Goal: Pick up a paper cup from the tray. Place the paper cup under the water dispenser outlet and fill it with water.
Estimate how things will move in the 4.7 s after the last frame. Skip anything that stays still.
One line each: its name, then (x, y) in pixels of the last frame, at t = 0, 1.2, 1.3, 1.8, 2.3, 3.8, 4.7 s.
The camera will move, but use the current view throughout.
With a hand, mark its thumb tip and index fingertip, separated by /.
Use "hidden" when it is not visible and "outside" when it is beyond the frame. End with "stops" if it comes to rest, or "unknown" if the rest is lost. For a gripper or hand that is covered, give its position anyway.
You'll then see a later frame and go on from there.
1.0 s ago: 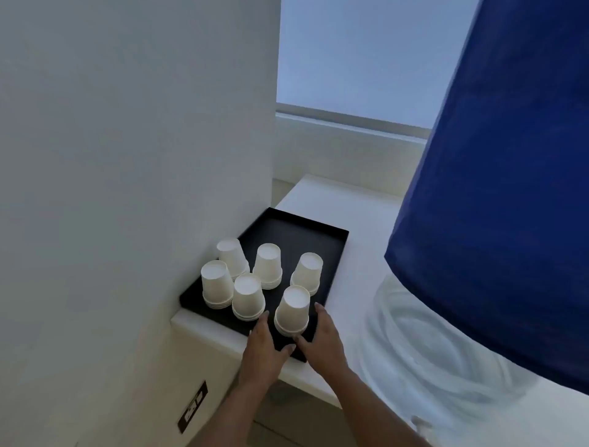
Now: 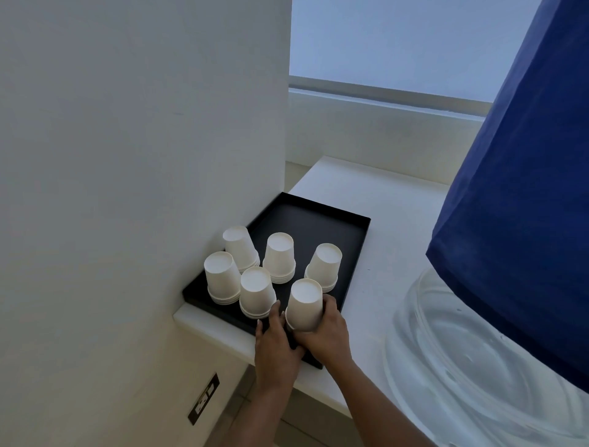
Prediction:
white paper cup: (305, 305) (322, 289) (331, 291) (371, 390) outside outside outside
left hand: (302, 341)/(276, 301) (311, 339)/(279, 304) (307, 336)/(281, 307) (333, 375)/(343, 396) outside outside outside
right hand: (286, 329)/(314, 297) (297, 311)/(335, 278) (303, 312)/(344, 281) (322, 407)/(369, 366) outside outside outside

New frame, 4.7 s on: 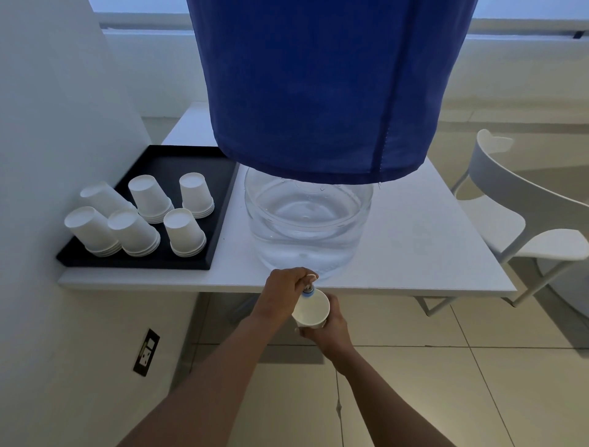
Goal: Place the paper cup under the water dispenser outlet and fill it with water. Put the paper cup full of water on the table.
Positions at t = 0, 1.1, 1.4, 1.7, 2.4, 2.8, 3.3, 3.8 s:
white paper cup: (311, 311) (311, 311) (311, 313) (316, 314) (368, 331) (426, 276) (423, 240) (421, 235)
white dispenser tap lever: (310, 278) (312, 284) (312, 291) stops
left hand: (310, 273)/(314, 272) (308, 281)/(316, 273) (311, 294)/(319, 273) (307, 308)/(317, 276) (371, 363)/(361, 316) (424, 300)/(409, 264) (418, 259)/(408, 235) (410, 254)/(406, 234)
right hand: (297, 330)/(315, 298) (294, 331)/(314, 298) (292, 331)/(312, 298) (295, 332)/(314, 300) (349, 347)/(375, 316) (409, 288)/(434, 264) (410, 251)/(431, 230) (407, 248)/(426, 230)

